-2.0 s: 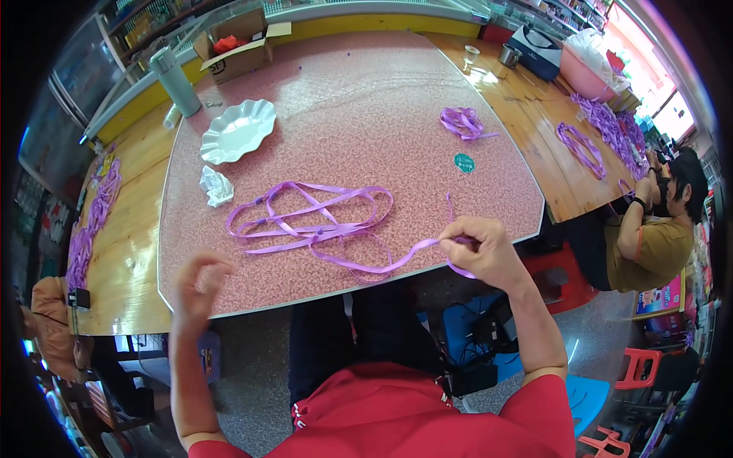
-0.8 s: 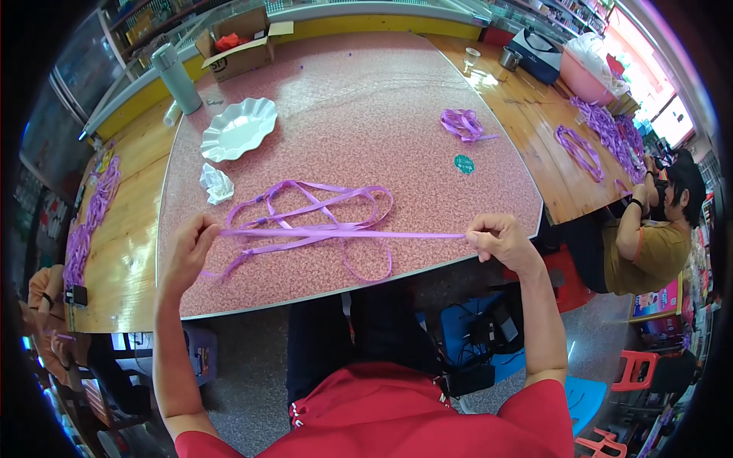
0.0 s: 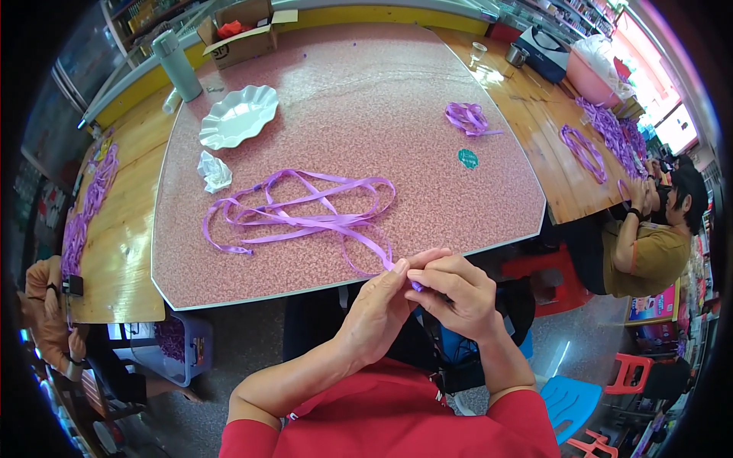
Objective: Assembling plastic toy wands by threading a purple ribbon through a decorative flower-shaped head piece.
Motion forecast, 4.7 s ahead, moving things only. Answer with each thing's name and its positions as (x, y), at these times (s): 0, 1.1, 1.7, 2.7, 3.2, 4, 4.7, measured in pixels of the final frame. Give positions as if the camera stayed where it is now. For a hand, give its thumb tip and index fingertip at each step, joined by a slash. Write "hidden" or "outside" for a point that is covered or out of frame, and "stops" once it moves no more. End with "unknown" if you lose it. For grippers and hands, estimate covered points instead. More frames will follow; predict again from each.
purple ribbon: (372, 246) (362, 213) (399, 230) (375, 229) (375, 219) stops
left hand: (400, 258)/(439, 252) (205, 204)/(229, 186) (266, 215)/(299, 208) (362, 258)/(363, 245) (359, 256)/(361, 246) (364, 265)/(366, 253) (368, 270)/(361, 259)
right hand: (409, 293)/(412, 277) (577, 228)/(572, 217) (552, 203)/(548, 185) (373, 250)/(365, 237) (384, 257)/(379, 237) (383, 254)/(375, 245) (376, 262)/(378, 254)

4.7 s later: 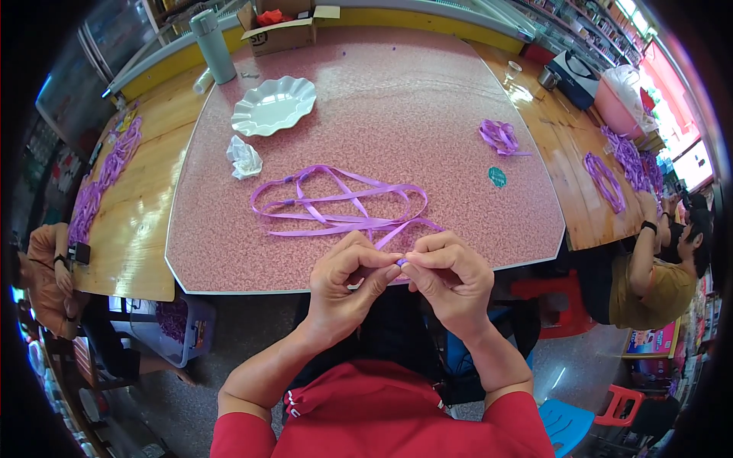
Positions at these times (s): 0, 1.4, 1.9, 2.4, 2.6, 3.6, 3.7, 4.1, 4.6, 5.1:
purple ribbon: (410, 224) (415, 220) (421, 220) (429, 219) (433, 215) (437, 212) (438, 212) (441, 211) (442, 209) (436, 209)
left hand: (397, 275)/(392, 264) (398, 267)/(392, 265) (398, 271)/(394, 256) (391, 280)/(381, 267) (387, 285)/(381, 271) (386, 276)/(384, 268) (384, 277)/(383, 269) (389, 267)/(387, 269) (390, 256)/(389, 261) (381, 261)/(387, 267)
right hand: (408, 269)/(411, 261) (407, 266)/(404, 253) (402, 272)/(402, 257) (392, 280)/(391, 265) (393, 284)/(396, 269) (387, 285)/(390, 264) (386, 285)/(390, 265) (395, 277)/(394, 264) (394, 271)/(398, 249) (391, 278)/(397, 261)

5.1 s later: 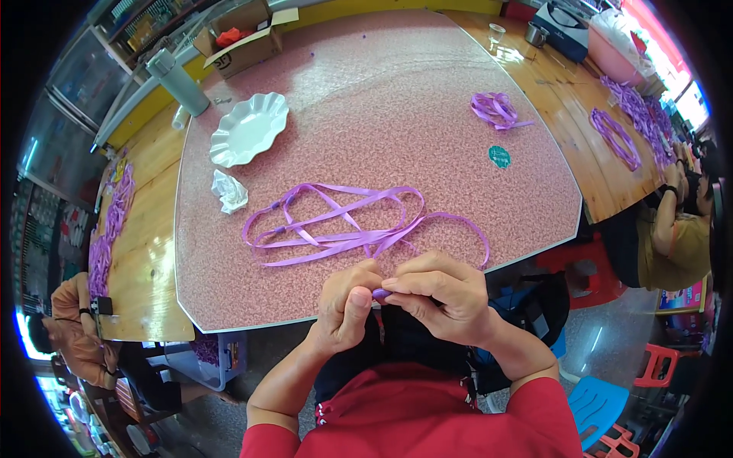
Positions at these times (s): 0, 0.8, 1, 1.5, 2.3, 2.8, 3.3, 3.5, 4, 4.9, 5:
purple ribbon: (429, 215) (376, 242) (372, 243) (374, 241) (386, 237) (400, 227) (418, 220) (374, 250) (362, 240) stops
purple ribbon: (494, 110) (494, 110) (494, 110) (494, 110) (494, 110) (494, 110) (494, 110) (494, 110) (492, 108) (499, 154) (501, 158)
left hand: (372, 289)/(384, 289) (338, 255)/(334, 241) (363, 270)/(360, 253) (380, 288)/(377, 273) (383, 311)/(375, 297) (373, 325)/(374, 302) (373, 285)/(380, 282) (336, 243)/(340, 241) (295, 247)/(278, 219) (422, 269)/(427, 254) (418, 279)/(424, 275)
right hand: (388, 302)/(389, 286) (425, 249)/(422, 229) (399, 270)/(395, 238) (385, 287)/(382, 272) (380, 319)/(377, 298) (379, 325)/(375, 309) (381, 294)/(377, 281) (410, 230)/(406, 208) (502, 124)/(507, 121) (447, 254)/(447, 245) (451, 249)/(451, 242)

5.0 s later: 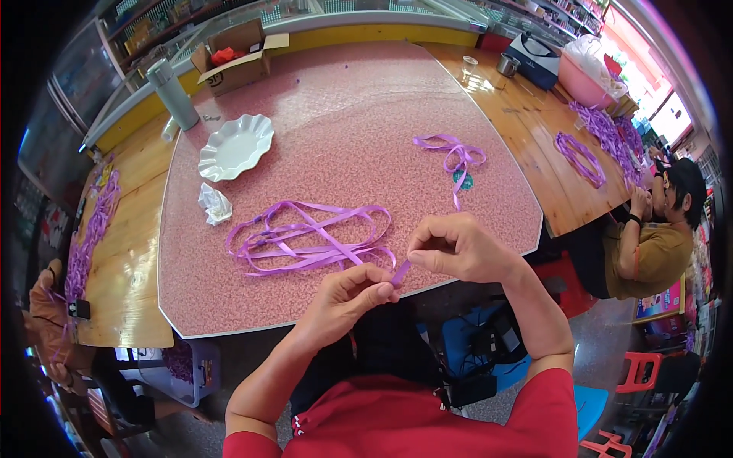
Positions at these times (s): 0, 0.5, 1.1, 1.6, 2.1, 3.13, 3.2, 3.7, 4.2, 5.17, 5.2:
purple ribbon: (459, 177) (453, 178) (452, 169) (452, 173) (455, 181) (454, 184) (453, 183) (452, 185) stops
left hand: (386, 285)/(392, 283) (352, 256)/(353, 257) (253, 167)/(238, 164) (321, 215)/(337, 225) (346, 248)/(352, 257) (355, 271)/(354, 266) (354, 270)/(350, 264) (329, 265)/(333, 267) (339, 270)/(335, 266) (340, 254)/(350, 259) (339, 255)/(350, 259)
right hand: (415, 258)/(416, 252) (366, 258)/(354, 241) (372, 204)/(372, 198) (362, 238)/(357, 228) (365, 258)/(361, 249) (358, 253)/(355, 257) (360, 254)/(356, 257) (370, 254)/(362, 239) (361, 258)/(360, 259) (364, 268)/(363, 258) (365, 269)/(362, 259)

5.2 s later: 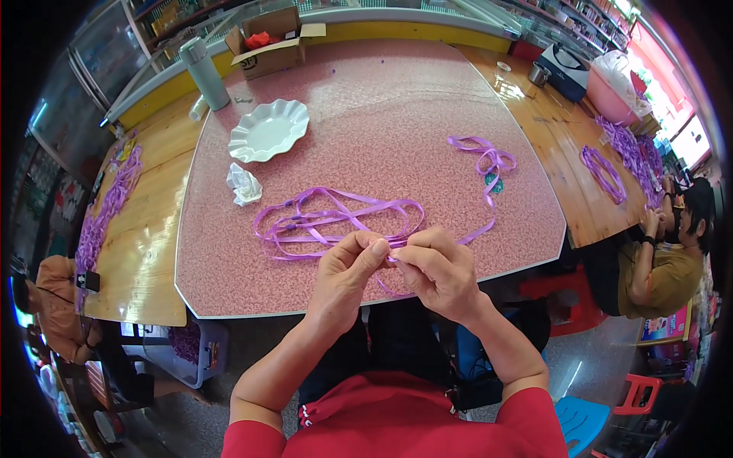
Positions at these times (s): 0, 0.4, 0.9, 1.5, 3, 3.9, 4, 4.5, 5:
left hand: (376, 244)/(385, 250) (386, 261)/(385, 248) (384, 261)/(378, 252) (384, 262)/(389, 255) (391, 255)/(384, 247) (388, 255)/(382, 246) (389, 255)/(383, 243) (390, 259)/(389, 249) (399, 264)/(391, 257)
right hand: (400, 261)/(400, 250) (407, 262)/(396, 252) (397, 259)/(398, 252) (402, 248)/(394, 251) (400, 246)/(398, 243) (400, 257)/(394, 246) (400, 258)/(397, 247) (404, 262)/(402, 252) (416, 266)/(414, 255)

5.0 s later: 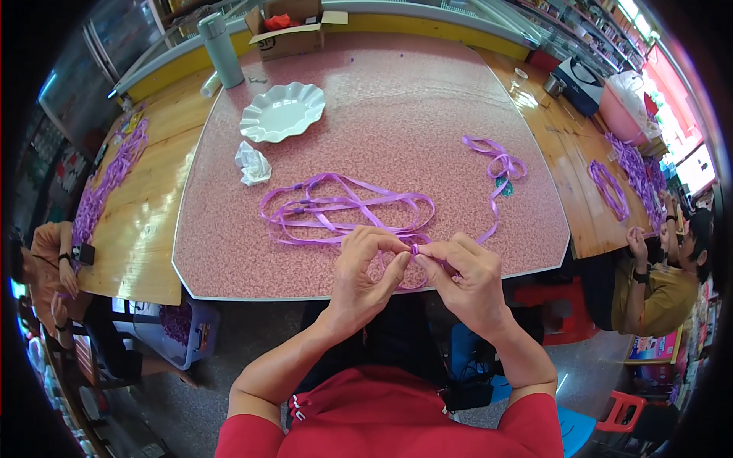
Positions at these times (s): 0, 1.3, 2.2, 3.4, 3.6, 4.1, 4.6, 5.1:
left hand: (407, 257)/(400, 249) (413, 271)/(415, 252) (398, 271)/(407, 258) (404, 274)/(395, 265) (401, 273)/(394, 265) (403, 284)/(395, 273) (396, 279)/(396, 275) (400, 283)/(402, 263)
right hand: (424, 261)/(424, 249) (430, 269)/(428, 256) (429, 274)/(429, 271) (420, 278)/(416, 268) stops

